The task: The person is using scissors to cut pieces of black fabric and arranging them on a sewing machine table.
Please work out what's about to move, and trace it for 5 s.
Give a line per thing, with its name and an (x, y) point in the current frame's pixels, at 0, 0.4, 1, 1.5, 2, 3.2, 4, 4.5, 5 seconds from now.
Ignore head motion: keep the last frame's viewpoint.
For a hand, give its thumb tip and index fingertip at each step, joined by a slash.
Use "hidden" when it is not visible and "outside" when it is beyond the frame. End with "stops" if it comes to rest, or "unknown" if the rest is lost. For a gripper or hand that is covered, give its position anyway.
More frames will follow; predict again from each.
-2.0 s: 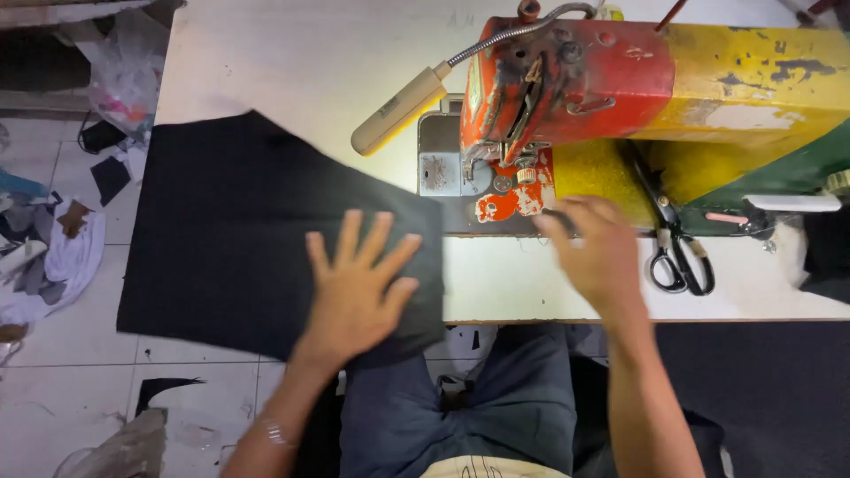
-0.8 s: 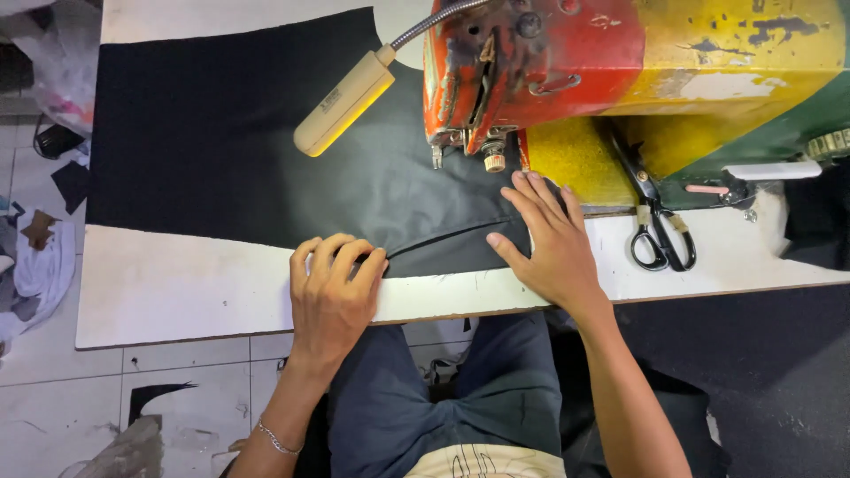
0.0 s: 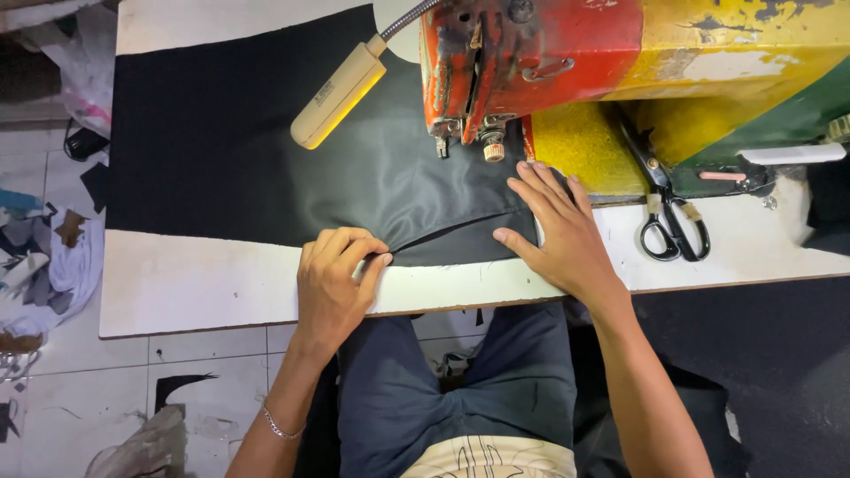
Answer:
large black fabric panel: (319, 153) (311, 149) (321, 147) (316, 152) (303, 153) (305, 163) stops
black tailor scissors: (663, 195) (663, 195) (663, 195) (663, 195) (672, 207) (449, 291) (457, 285) (461, 293) (460, 292)
left hand: (387, 255)/(382, 255) (382, 240)/(376, 248) (389, 245)/(391, 232) (384, 241)/(383, 240) (387, 246)/(389, 239) (375, 225)/(384, 223) (378, 223)/(388, 218) (388, 236)/(394, 224) (400, 246)/(392, 228)
right hand: (496, 233)/(508, 182) (492, 234)/(506, 183) (493, 232)/(507, 184) (491, 234)/(506, 185) (586, 143)/(608, 128) (394, 248)/(392, 247) (402, 246)/(394, 247) (405, 241)/(402, 247) (418, 232)/(401, 238)

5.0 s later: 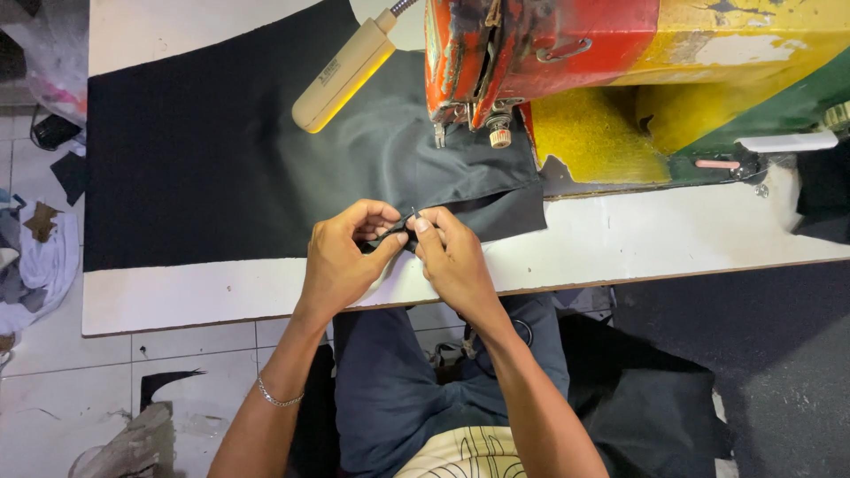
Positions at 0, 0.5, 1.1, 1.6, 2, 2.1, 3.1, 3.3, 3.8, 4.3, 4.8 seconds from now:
large black fabric panel: (308, 153) (309, 152) (305, 153) (312, 148) (307, 154) (309, 152) (311, 131) (300, 130) (302, 143) (297, 153) (299, 154)
black tailor scissors: (467, 281) (467, 281) (470, 276) (505, 281) (687, 267) (683, 266) (670, 195) stops
left hand: (404, 236)/(395, 217) (377, 217)/(384, 218) (379, 215)/(389, 210) (391, 225)/(398, 222) (414, 267)/(398, 242) (426, 259)/(397, 253) (298, 194)/(262, 143) (354, 210)/(340, 156) (374, 245)/(370, 191) (385, 255)/(380, 198) (361, 262)/(349, 200)
right hand: (422, 221)/(404, 228) (415, 228)/(396, 221) (401, 235)/(401, 239) (433, 236)/(426, 232) (616, 188)/(616, 174) (622, 176)/(620, 163) (485, 239)/(506, 185) (487, 232)/(498, 189) (497, 233)/(501, 188) (454, 253)/(461, 204) (403, 298)/(383, 251)

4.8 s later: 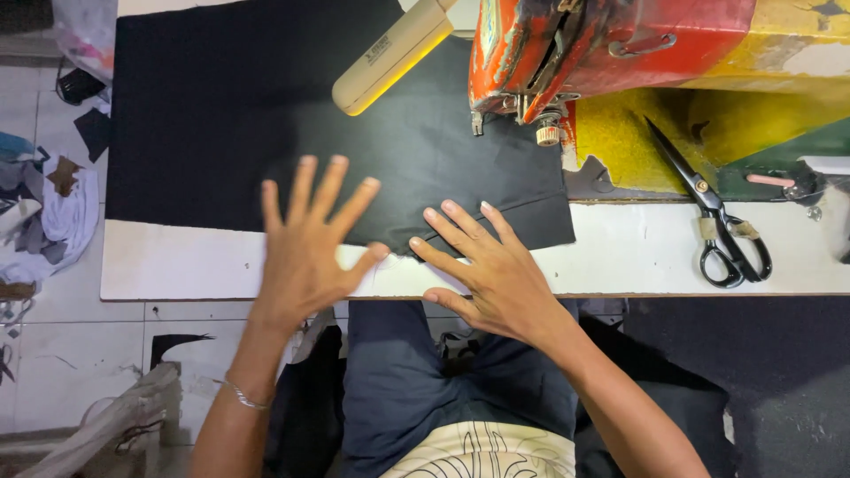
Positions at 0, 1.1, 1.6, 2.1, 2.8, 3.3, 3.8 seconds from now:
large black fabric panel: (329, 133) (311, 99) (308, 65) (305, 63) (309, 68) (313, 42) (308, 60)
left hand: (383, 251)/(376, 185) (433, 203)/(439, 136) (463, 141)/(463, 73) (461, 140)/(462, 70) (462, 129)/(461, 58) stops
right hand: (424, 292)/(408, 241) (529, 216)/(528, 163) (559, 155)/(558, 118) (579, 140)/(603, 94) (582, 133)/(606, 95) (814, 175)/(830, 162) (787, 187)/(809, 164)

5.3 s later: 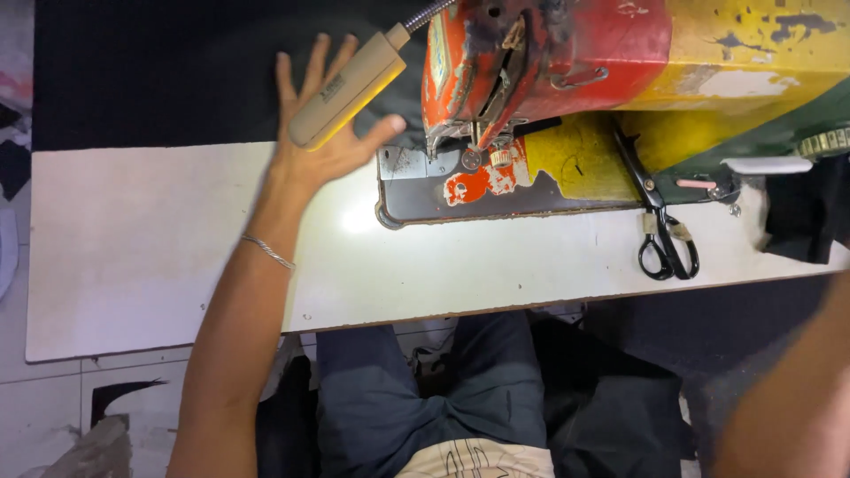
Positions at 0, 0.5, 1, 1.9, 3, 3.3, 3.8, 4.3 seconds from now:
large black fabric panel: (246, 77) (226, 53) (169, 270) (153, 242) (149, 239) (108, 235) (190, 210) (276, 289)
black tailor scissors: (655, 206) (655, 206) (655, 206) (578, 265) (371, 267) (540, 273) (572, 207) (572, 207)
left hand: (398, 119)/(376, 58) (320, 113)/(309, 39) (263, 253)/(234, 233) (260, 162)/(273, 166) (288, 217)/(275, 160) (225, 142)/(202, 99) (313, 134)/(306, 90) (341, 233)/(330, 182)

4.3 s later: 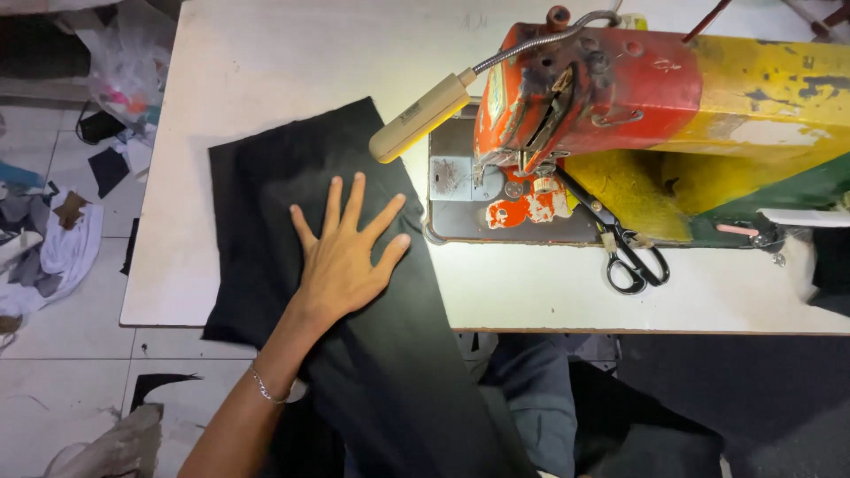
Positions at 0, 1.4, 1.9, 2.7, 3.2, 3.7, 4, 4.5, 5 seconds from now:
large black fabric panel: (345, 279) (349, 270) (345, 272) (346, 278) (350, 281) (347, 287) (346, 291) (334, 298) (334, 275)
black tailor scissors: (614, 232) (486, 364) (467, 344) (466, 338) (460, 336) (457, 334) (452, 333) (541, 343) (642, 272)
left hand: (406, 236)/(400, 193) (449, 310)/(403, 231) (452, 315)/(400, 241) (455, 327)/(404, 257) (459, 338)/(407, 269) (457, 352)/(406, 283) (456, 362)/(405, 292) (437, 349)/(381, 285) (418, 247)/(396, 199)
right hand: (522, 442)/(533, 432) (488, 418)/(496, 376) (459, 392)/(472, 345) (460, 383)/(469, 337) (459, 380)/(465, 337) (451, 374)/(461, 334) (448, 370)/(457, 334) (545, 371)/(549, 339) (633, 320)/(652, 298)

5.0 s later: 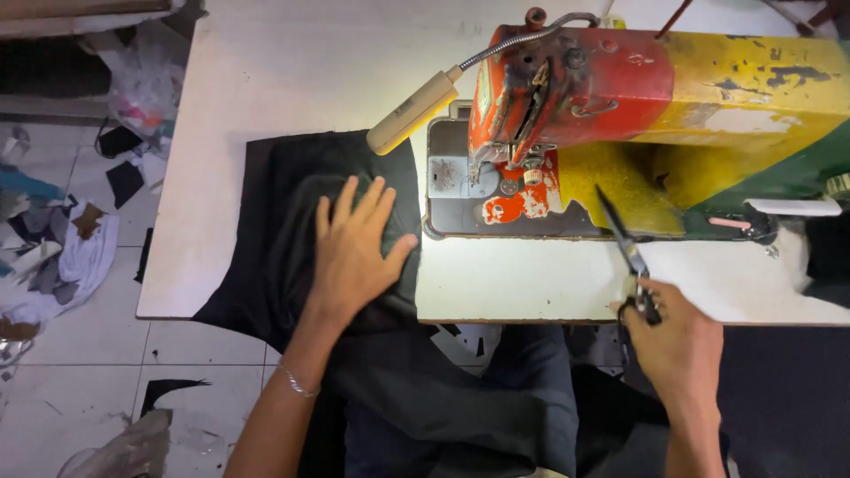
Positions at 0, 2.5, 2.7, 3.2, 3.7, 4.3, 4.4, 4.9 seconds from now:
large black fabric panel: (332, 266) outside outside hidden hidden hidden hidden hidden
black tailor scissors: (635, 266) (641, 204) stops
rounded black fabric piece: hidden outside (267, 366) (332, 257) (326, 271) (315, 271) (337, 270) (331, 233)
left hand: (411, 239)/(391, 193) outside outside (315, 283)/(307, 254) (266, 220)/(243, 193) (236, 271)/(218, 243) (312, 281)/(307, 257) (337, 203)/(303, 163)
right hand: (621, 307)/(639, 286) (257, 442)/(246, 437) (285, 297)/(269, 291) (360, 319)/(363, 267) (406, 294)/(416, 255) (425, 302)/(449, 239) (453, 294)/(479, 228) (441, 292)/(453, 264)

